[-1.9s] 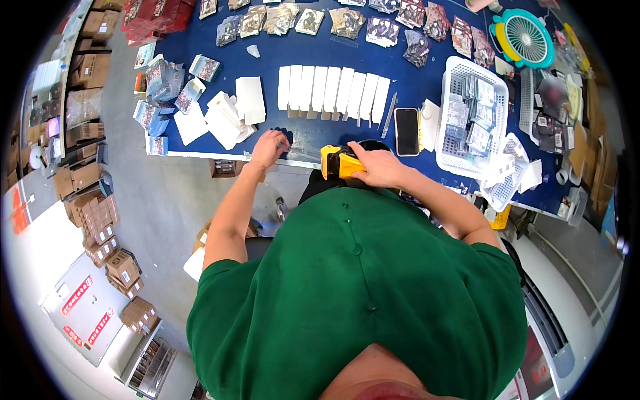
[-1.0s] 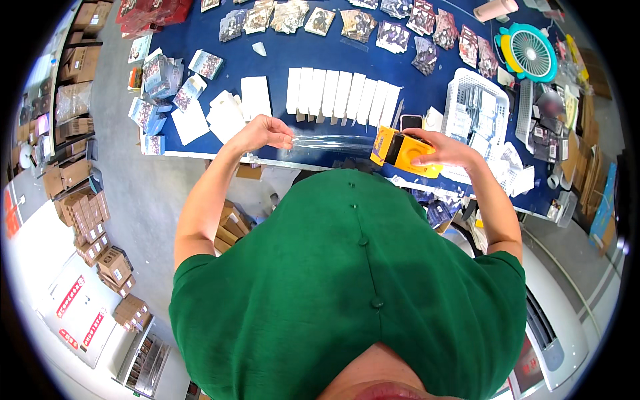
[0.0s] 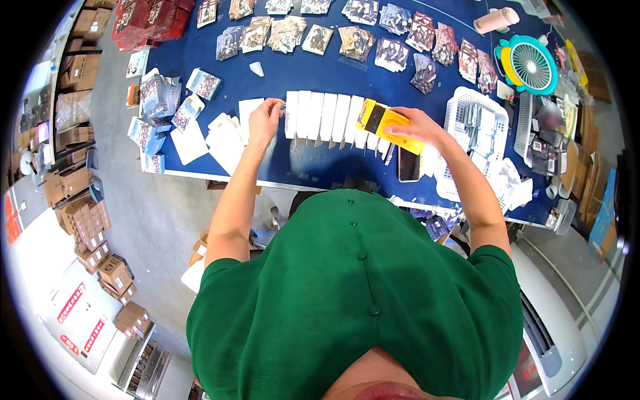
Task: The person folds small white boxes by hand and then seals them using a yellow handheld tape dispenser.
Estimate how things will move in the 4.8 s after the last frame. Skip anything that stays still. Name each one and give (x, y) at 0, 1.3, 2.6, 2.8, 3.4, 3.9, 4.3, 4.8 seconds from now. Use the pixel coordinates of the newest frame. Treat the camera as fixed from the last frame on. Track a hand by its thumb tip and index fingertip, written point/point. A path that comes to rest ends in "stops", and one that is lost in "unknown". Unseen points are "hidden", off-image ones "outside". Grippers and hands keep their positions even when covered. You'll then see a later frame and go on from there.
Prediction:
yellow tape dispenser: (391, 126) (386, 120) (385, 119) (386, 119) (385, 119) (384, 116) stops
left hand: (280, 104)/(281, 103) (287, 105)/(280, 90) (317, 100)/(310, 84) (318, 100)/(311, 89) (317, 99)/(321, 85) (344, 123)/(319, 96) (339, 120)/(326, 98) (354, 128)/(328, 96)
right hand: (387, 130)/(390, 112) (371, 120)/(386, 108) stops

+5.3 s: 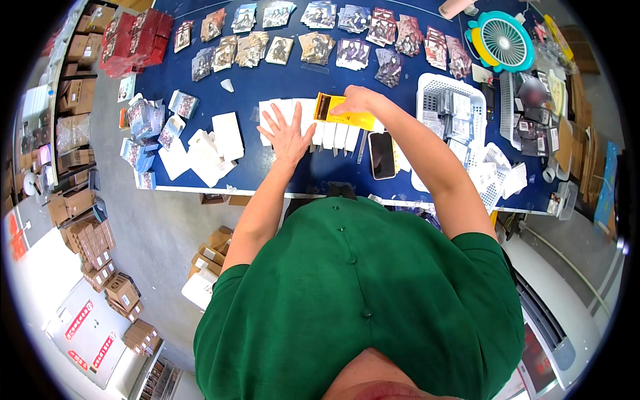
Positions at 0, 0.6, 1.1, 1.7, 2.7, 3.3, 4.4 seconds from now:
right hand: (330, 116)/(348, 105) (331, 115)/(349, 105) (333, 115)/(349, 105) (335, 115)/(350, 107) (340, 117)/(351, 108) stops

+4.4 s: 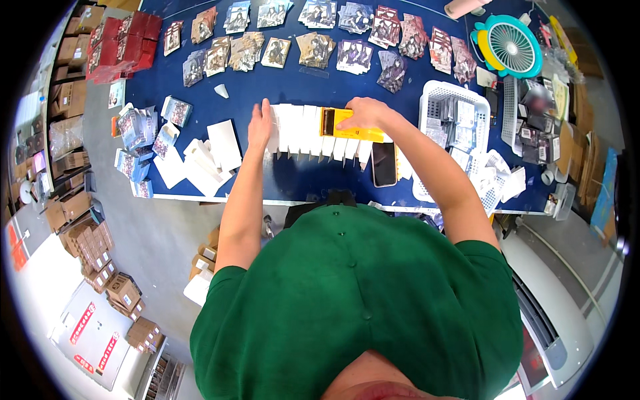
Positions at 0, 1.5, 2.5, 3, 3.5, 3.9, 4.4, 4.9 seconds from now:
yellow tape dispenser: (354, 124) (344, 120) (349, 124) (367, 133) (392, 143) (389, 141) (387, 148) (385, 156)
left hand: (267, 102)/(256, 104) (360, 143)/(315, 135) (357, 141)/(313, 134) (356, 141)/(313, 133) (352, 143)/(310, 134) (356, 148)/(311, 136) (342, 140)/(356, 99) (342, 141)/(369, 119)
right hand: (340, 128)/(350, 114) (329, 131)/(342, 110) (335, 131)/(347, 114) (354, 137)/(364, 121) (381, 146)/(389, 131) (378, 142)/(389, 133) (380, 153)/(388, 135) (383, 167)/(390, 138)

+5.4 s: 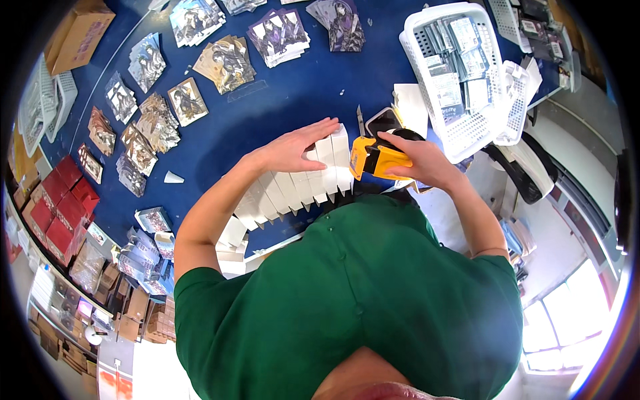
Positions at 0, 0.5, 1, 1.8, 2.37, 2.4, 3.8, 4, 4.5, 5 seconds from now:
yellow tape dispenser: (384, 157) (383, 164) (382, 167) (380, 182) (369, 199) (369, 200) (384, 181) (384, 180) (385, 182) (379, 177)
row of small white boxes: (293, 180) (297, 187) (296, 191) (295, 199) stops
left hand: (323, 166)/(338, 124) (325, 175)/(340, 138) (324, 176)/(339, 141) (330, 169)/(344, 153) (332, 167)/(345, 152) (332, 167)/(344, 152) (331, 184)/(342, 147) (329, 180)/(341, 150) (331, 184)/(344, 162) (328, 185)/(340, 159)
right hand: (392, 172)/(383, 134) (393, 176)/(379, 141) (395, 181)/(377, 144) (389, 196)/(375, 158) (381, 214)/(366, 176) (381, 214)/(366, 177) (395, 191)/(384, 154) (395, 190)/(383, 155) (395, 193)/(381, 158) (386, 186)/(372, 153)

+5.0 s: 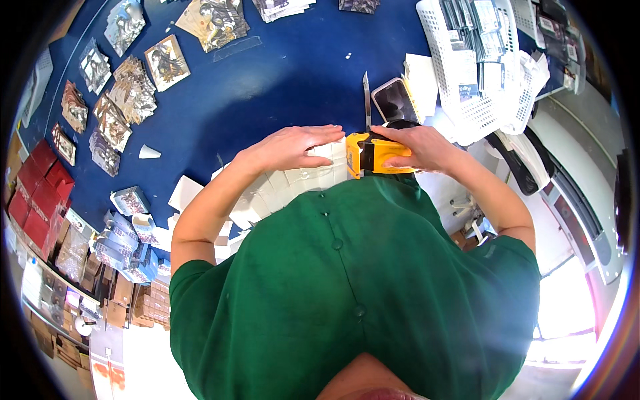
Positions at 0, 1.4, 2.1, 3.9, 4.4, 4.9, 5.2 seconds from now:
yellow tape dispenser: (383, 154) (383, 164) (338, 345) (171, 229) (176, 219) (203, 191) (231, 167)
row of small white boxes: (286, 180) (281, 170) (307, 190) (234, 206) (235, 199) (269, 156) (295, 141)
left hand: (326, 160)/(340, 131) (239, 166)/(189, 164) (272, 138)/(277, 118) (192, 216)/(176, 197) (191, 218)/(178, 203) (220, 194)/(208, 177) (236, 169)/(237, 153)
right hand: (389, 165)/(375, 127) (374, 161)/(359, 125) (363, 288)/(329, 233) (161, 238)/(162, 190) (262, 122)/(277, 104) (319, 120)/(324, 113) (345, 114)/(350, 105)

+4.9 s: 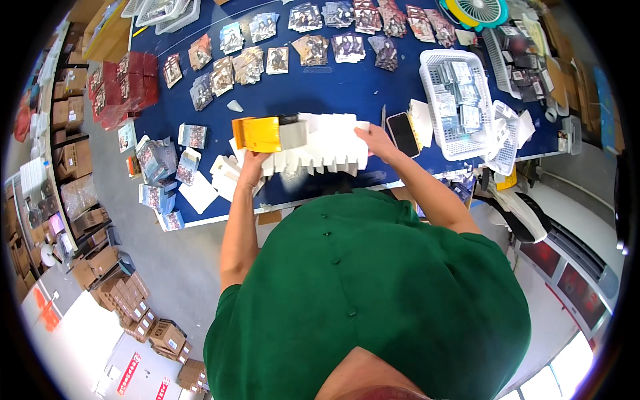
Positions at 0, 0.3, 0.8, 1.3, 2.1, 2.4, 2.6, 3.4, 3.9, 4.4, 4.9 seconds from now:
yellow tape dispenser: (266, 134) (285, 141) (271, 140) (272, 138) (272, 138) (272, 138) (265, 137) (281, 138) (287, 137) (290, 131) (285, 123)
row of small white boxes: (313, 143) (332, 146) (331, 146) (334, 145) (335, 147) (334, 148) (331, 153) (334, 153) (341, 151) stops
left hand: (271, 150)/(268, 138) (285, 150)/(288, 145) (287, 152)/(282, 154) (313, 148)/(274, 150) (333, 151)/(281, 149) (336, 151)/(282, 150) (335, 149)/(283, 150) (335, 150)/(290, 153) (345, 141)/(296, 154) (347, 141)/(301, 150) (350, 141)/(295, 140)
right hand: (353, 130)/(357, 135) (370, 132)/(375, 134) (366, 134)/(369, 123) (363, 135)/(360, 124) (322, 145)/(310, 123) (296, 136)/(288, 114) (257, 156)/(260, 131) (269, 142)/(283, 134) (277, 142)/(286, 132) (282, 140)/(288, 130) (263, 116)/(276, 113)

